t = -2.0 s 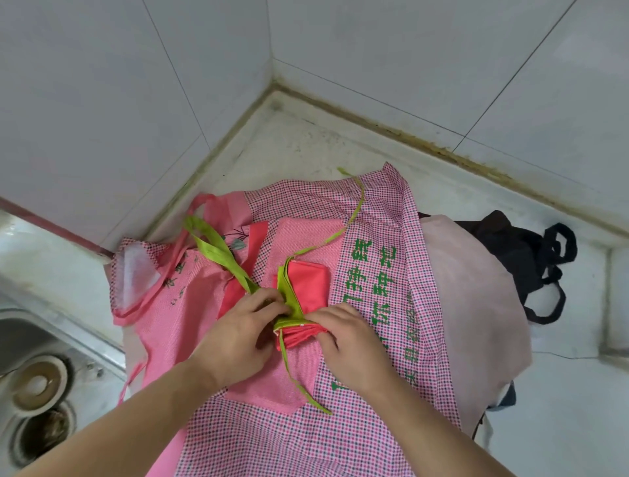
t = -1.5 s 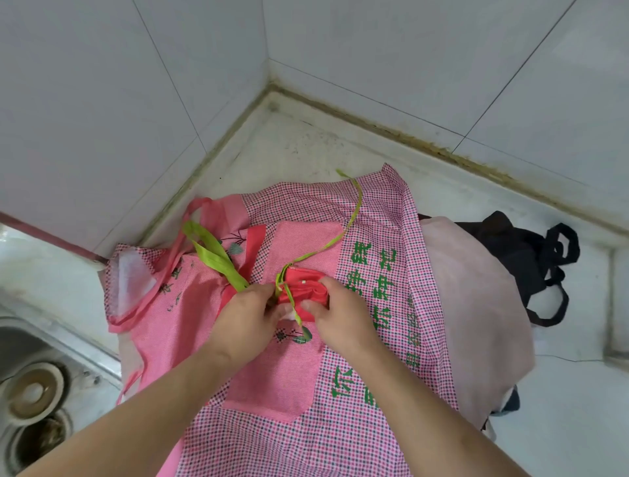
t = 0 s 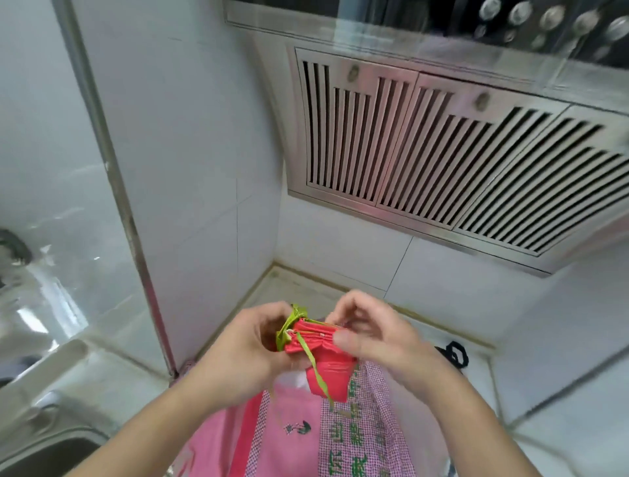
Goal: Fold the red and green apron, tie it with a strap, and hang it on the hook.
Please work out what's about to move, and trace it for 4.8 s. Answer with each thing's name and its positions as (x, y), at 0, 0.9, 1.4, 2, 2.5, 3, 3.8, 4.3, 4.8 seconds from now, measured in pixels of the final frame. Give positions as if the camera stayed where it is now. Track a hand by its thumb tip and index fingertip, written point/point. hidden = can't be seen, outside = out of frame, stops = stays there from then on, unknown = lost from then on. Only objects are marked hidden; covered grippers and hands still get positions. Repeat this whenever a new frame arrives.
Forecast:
red apron with green straps: (320, 354) (343, 387) (374, 395) (357, 375) (320, 328) (336, 323) (337, 309) (347, 318) (348, 351)
left hand: (312, 364)/(304, 343) (337, 402)/(324, 301) (370, 421)/(349, 314) (350, 391)/(333, 307) (327, 342)/(318, 314) (334, 328)/(331, 298) (341, 315)/(329, 286) (354, 326)/(345, 293) (347, 353)/(340, 324)
right hand: (326, 339)/(335, 324) (356, 272)/(357, 284) (356, 264)/(346, 236) (363, 268)/(357, 288) (325, 393)/(349, 441) (400, 347)/(397, 342) (380, 328)/(398, 318) (344, 330)/(360, 302) (447, 260)/(448, 299)

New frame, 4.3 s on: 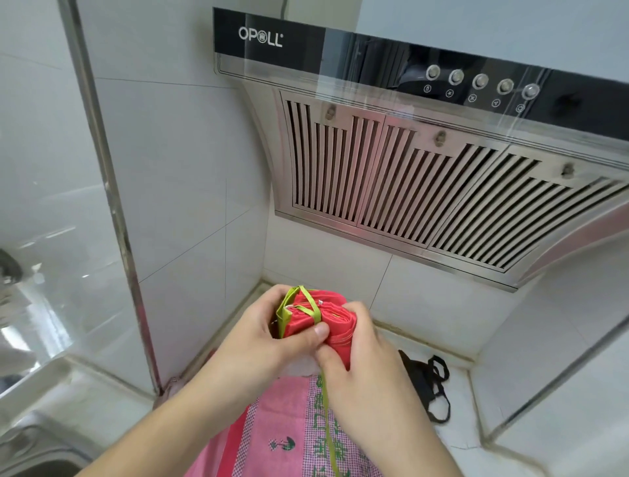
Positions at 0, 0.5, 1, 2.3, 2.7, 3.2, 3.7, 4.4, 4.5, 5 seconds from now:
red apron with green straps: (319, 327) (318, 352) (311, 325) (308, 316) (328, 383) (326, 379) (315, 331) (301, 428) (303, 438) (308, 447)
left hand: (325, 333)/(319, 305) (319, 356)/(314, 331) (309, 331)/(299, 300) (308, 310)/(291, 294) (327, 390)/(322, 345) (322, 389)/(317, 352) (320, 344)/(314, 322) (304, 466)/(311, 436) (305, 473)/(311, 439) outside/(311, 451)
right hand: (317, 336)/(330, 312) (395, 275)/(395, 305) (331, 362)/(328, 385) (330, 378)/(328, 399) (337, 385)/(346, 397) (339, 320)/(343, 349) (335, 366)/(333, 389) (311, 447)/(312, 453) (314, 455)/(315, 459) (312, 447)/(315, 423)

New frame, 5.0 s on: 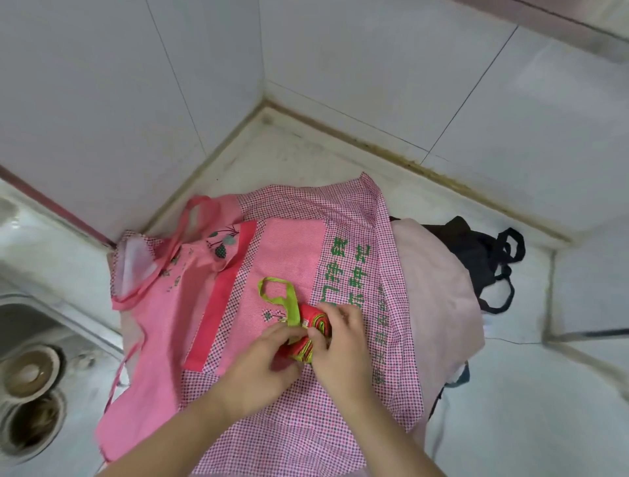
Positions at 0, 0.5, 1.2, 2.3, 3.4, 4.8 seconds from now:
red apron with green straps: (306, 331) (297, 333) (300, 333) (305, 317) (307, 338) (295, 344)
left hand: (298, 366)/(309, 337) (232, 346)/(228, 362) (285, 319)/(284, 319) (322, 320)/(315, 328) (308, 316)/(320, 316) (302, 336)/(305, 332)
right hand: (312, 331)/(319, 303) (318, 327)/(327, 302) (320, 327)/(334, 331) (324, 329)/(321, 327) (331, 321)/(315, 305) (309, 335)/(310, 339)

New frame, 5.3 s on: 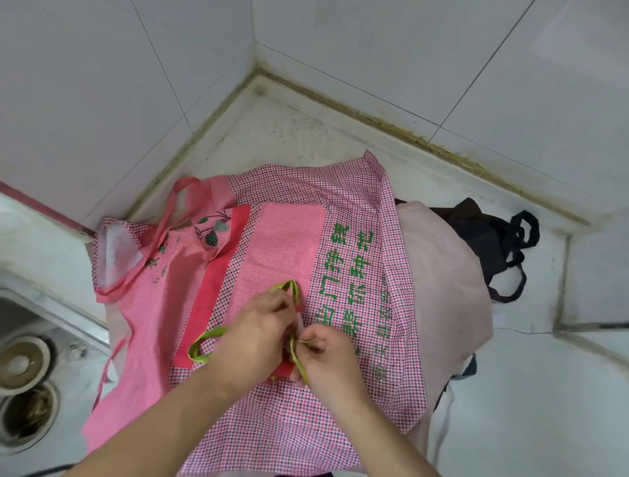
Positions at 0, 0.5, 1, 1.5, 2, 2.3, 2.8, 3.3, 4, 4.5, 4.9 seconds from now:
left hand: (288, 332)/(294, 333) (285, 323)/(290, 327) (281, 322)/(286, 329) (294, 330)/(295, 337) (277, 315)/(288, 334) (281, 319)/(285, 324) (281, 323)/(278, 326) (273, 338)/(274, 311) (289, 339)/(288, 344) (265, 347)/(264, 352) (275, 337)/(254, 359)
right hand: (298, 344)/(295, 351) (295, 334)/(286, 336) (308, 321)/(307, 347) (271, 309)/(268, 308) (300, 315)/(297, 306) (314, 318)/(326, 303) (295, 332)/(287, 333) (293, 330)/(285, 331) (298, 326)/(294, 330) (331, 333)/(320, 332) (336, 334)/(321, 333)

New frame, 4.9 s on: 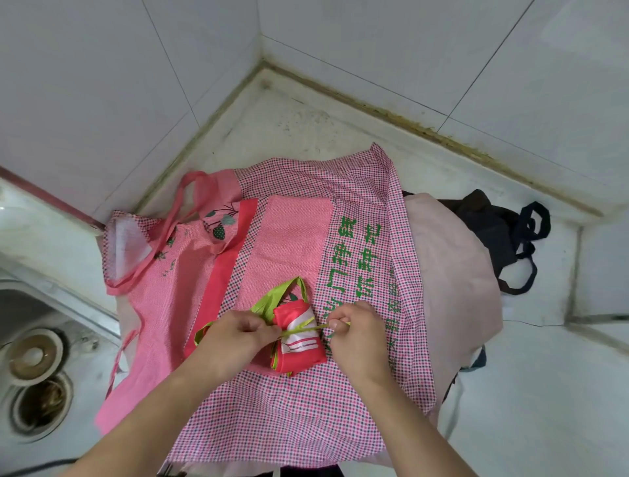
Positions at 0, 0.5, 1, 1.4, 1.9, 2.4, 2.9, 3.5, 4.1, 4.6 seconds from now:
red apron with green straps: (298, 335) (309, 324) (304, 322) (308, 322) (304, 326) (304, 330) (308, 330) (307, 327) (309, 332) (313, 344)
left hand: (283, 328)/(263, 350) (271, 304)/(244, 332) (270, 298)/(264, 321) (294, 317)/(299, 318) (304, 322)/(301, 299) (303, 302)/(308, 297) (307, 315)/(313, 306) (289, 290)/(297, 302) (308, 306)/(311, 311) (320, 321)/(319, 337)
right hand: (344, 326)/(329, 325) (357, 327)/(343, 326) (343, 321)/(337, 324) (332, 307)/(328, 313) (310, 314)/(300, 306) (307, 316)/(303, 319) (310, 309)/(306, 309) (327, 314)/(327, 313) (320, 310)/(320, 319) (313, 295)/(317, 303)

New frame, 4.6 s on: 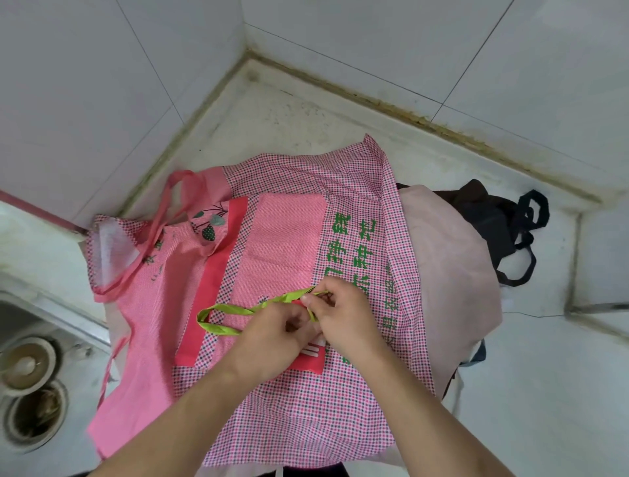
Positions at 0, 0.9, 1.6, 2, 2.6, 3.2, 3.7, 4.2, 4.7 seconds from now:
left hand: (315, 321)/(314, 339) (311, 318)/(316, 328) (298, 317)/(300, 328) (305, 322)/(303, 336) (311, 343)/(309, 335) (289, 320)/(295, 314) (281, 314)/(291, 316) (308, 329)/(302, 324) (303, 322)/(297, 332)
right hand: (306, 295)/(311, 303) (325, 318)/(318, 320) (307, 324)/(302, 312) (313, 326)/(307, 313) (314, 333)/(310, 324) (319, 325)/(314, 331) (307, 328)/(308, 333) (309, 321)/(310, 329) (307, 316)/(322, 301)

